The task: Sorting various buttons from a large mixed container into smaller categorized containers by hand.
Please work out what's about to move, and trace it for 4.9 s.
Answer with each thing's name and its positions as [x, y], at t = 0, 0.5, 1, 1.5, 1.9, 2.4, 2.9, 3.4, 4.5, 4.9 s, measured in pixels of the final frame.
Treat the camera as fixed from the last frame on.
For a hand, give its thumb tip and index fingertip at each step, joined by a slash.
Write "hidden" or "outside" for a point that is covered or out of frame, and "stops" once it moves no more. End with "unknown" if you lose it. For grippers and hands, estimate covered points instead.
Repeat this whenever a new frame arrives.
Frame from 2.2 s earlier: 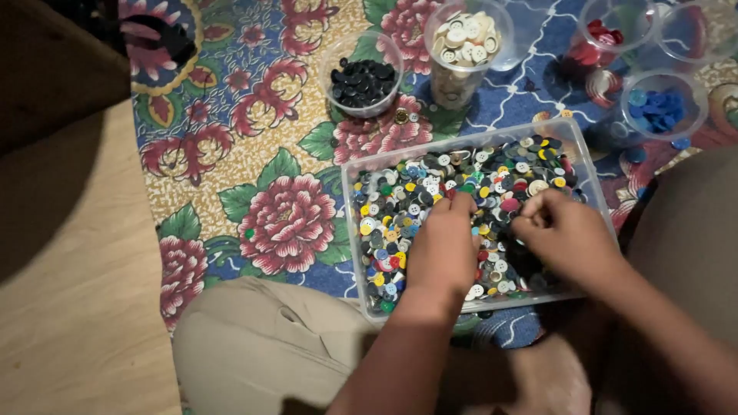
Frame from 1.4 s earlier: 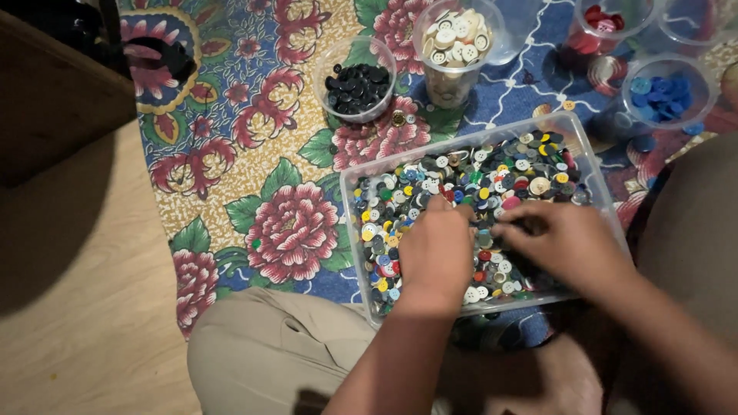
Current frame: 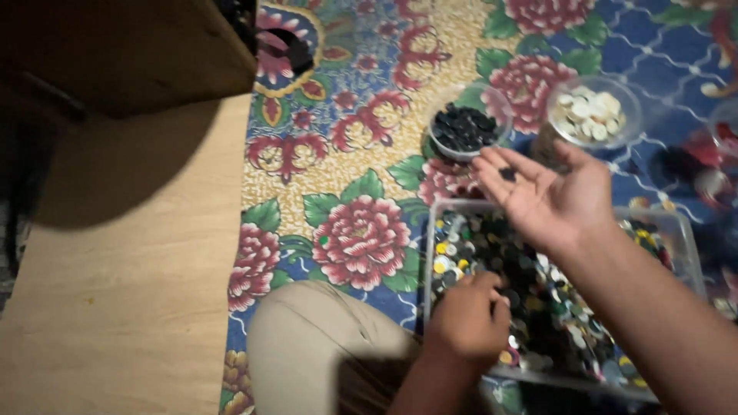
left hand: [499, 303]/[500, 289] [492, 309]/[497, 297] [497, 309]/[501, 296] [505, 337]/[489, 292] [509, 327]/[491, 285] [500, 292]/[489, 262] [537, 311]/[527, 269] [523, 317]/[523, 272] [519, 323]/[523, 279] [515, 323]/[522, 280]
right hand: [557, 146]/[500, 148] [543, 163]/[528, 158] [527, 304]/[549, 264] [583, 299]/[581, 263] [577, 329]/[550, 304] [562, 291]/[540, 256] [588, 235]/[590, 229] [584, 266]/[581, 253] [602, 232]/[605, 239] [627, 248]/[615, 247]

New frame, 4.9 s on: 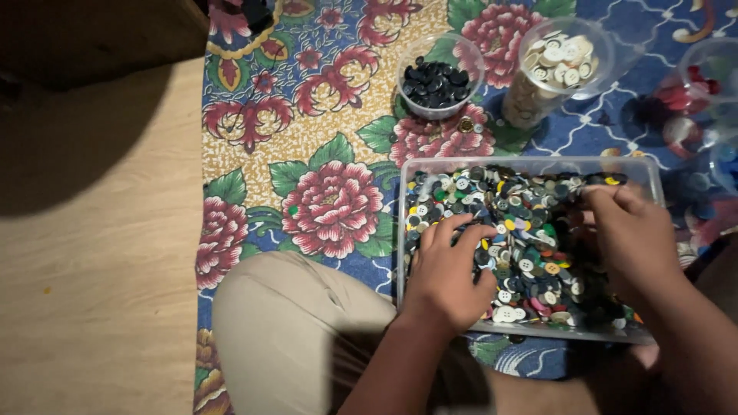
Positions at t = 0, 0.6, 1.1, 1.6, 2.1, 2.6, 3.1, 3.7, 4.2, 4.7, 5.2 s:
left hand: [485, 279]/[491, 235] [480, 285]/[487, 241] [505, 313]/[509, 305] [497, 265]/[507, 236] [501, 288]/[488, 251] [513, 268]/[522, 267] [540, 289]/[539, 280] [545, 277]/[549, 275] [459, 278]/[473, 264] [475, 288]/[484, 277] [465, 295]/[469, 260]
right hand: [594, 196]/[582, 197] [621, 208]/[606, 193] [624, 264]/[588, 283] [634, 259]/[595, 268] [632, 269]/[582, 248] [595, 293]/[561, 277] [585, 262]/[568, 257] [594, 247]/[555, 250] [555, 252]/[532, 240] [489, 87]/[471, 84] [565, 282]/[556, 238]

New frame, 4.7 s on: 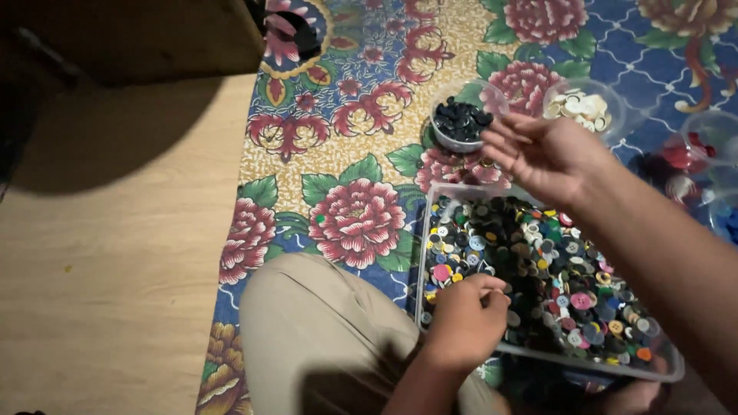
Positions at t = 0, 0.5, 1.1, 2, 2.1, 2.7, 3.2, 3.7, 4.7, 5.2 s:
dark blue button: hidden hidden hidden hidden hidden hidden hidden hidden [600, 288] [625, 281]
left hand: [497, 299]/[504, 291] [488, 305]/[493, 273] [499, 330]/[508, 320] [491, 329]/[501, 319] [493, 335]/[502, 318] [498, 336]/[502, 308] [500, 337]/[503, 310] [502, 341]/[506, 315] [497, 334]/[505, 310] [494, 332]/[502, 309]
right hand: [525, 122]/[506, 119] [577, 305]/[569, 264] [641, 303]/[629, 269] [633, 279]/[615, 270] [628, 294]/[602, 283] [567, 340]/[555, 317] [549, 343]/[545, 342] [591, 323]/[583, 280] [613, 290]/[608, 307] [649, 282]/[616, 273]

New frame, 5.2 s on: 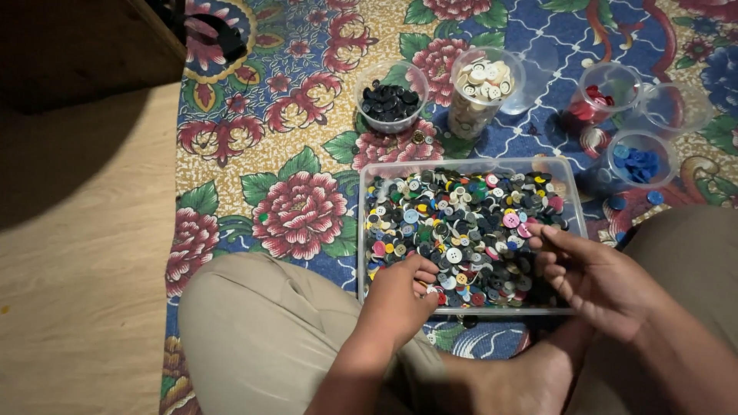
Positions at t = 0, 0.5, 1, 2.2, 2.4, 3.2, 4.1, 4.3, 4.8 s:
dark blue button: [539, 235] [571, 256] [625, 199] hidden hidden hidden hidden hidden hidden
left hand: [429, 300]/[435, 278] [428, 302]/[434, 279] [472, 279]/[483, 236] [456, 279]/[449, 255] [457, 275]/[447, 257] [470, 199]/[448, 186] [443, 188]/[424, 173] [467, 194]/[445, 176] [454, 265]/[467, 234]
right hand: [556, 233]/[531, 230] [585, 236]/[555, 224] [650, 190]/[633, 179] [526, 200]/[518, 172] [496, 223]/[477, 202] [473, 192]/[476, 189] [518, 208]/[498, 191] [484, 179]/[476, 188] [511, 254]/[488, 237]

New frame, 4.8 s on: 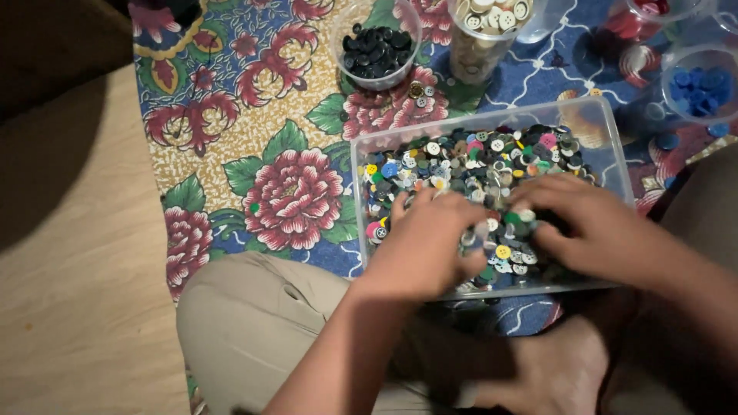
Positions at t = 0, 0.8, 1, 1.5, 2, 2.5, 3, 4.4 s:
left hand: [472, 262]/[485, 220] [448, 249]/[452, 238] [483, 259]/[481, 264] [501, 287]/[498, 271] [486, 261]/[485, 263] [447, 247]/[467, 233] [528, 218]/[525, 203] [458, 234]/[454, 231]
right hand: [545, 234]/[514, 216] [588, 223]/[549, 205] [575, 251]/[527, 250] [551, 254]/[512, 248] [516, 249]/[518, 228] [570, 200]/[556, 184] [566, 211]/[545, 189] [529, 175]/[530, 159]

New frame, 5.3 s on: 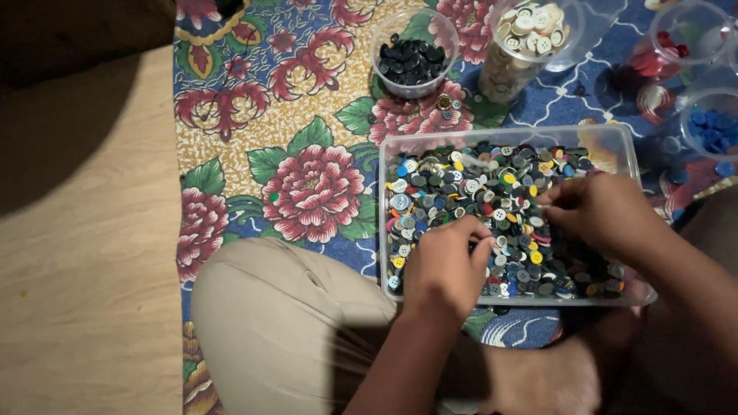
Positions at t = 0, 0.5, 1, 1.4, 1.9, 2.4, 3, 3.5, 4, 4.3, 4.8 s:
small blue button: hidden hidden [543, 197] [569, 202] [575, 223] hidden hidden hidden hidden hidden hidden
left hand: [484, 247]/[482, 242] [528, 214]/[516, 217] [534, 205]/[532, 203] [556, 210]/[558, 206] [562, 237]/[568, 226] [489, 229]/[492, 226] [514, 243]/[510, 228] [478, 238]/[482, 222] [507, 251]/[504, 238] [503, 255]/[500, 246] [508, 245]/[505, 230]
right hand: [554, 217]/[551, 210] [590, 217]/[590, 217] [615, 195]/[605, 194] [626, 198]/[601, 192] [583, 234]/[549, 222] [587, 231]/[573, 204] [579, 207]/[588, 186] [596, 211]/[596, 207] [584, 204]/[579, 210] [571, 230]/[562, 233] [621, 111]/[602, 104]

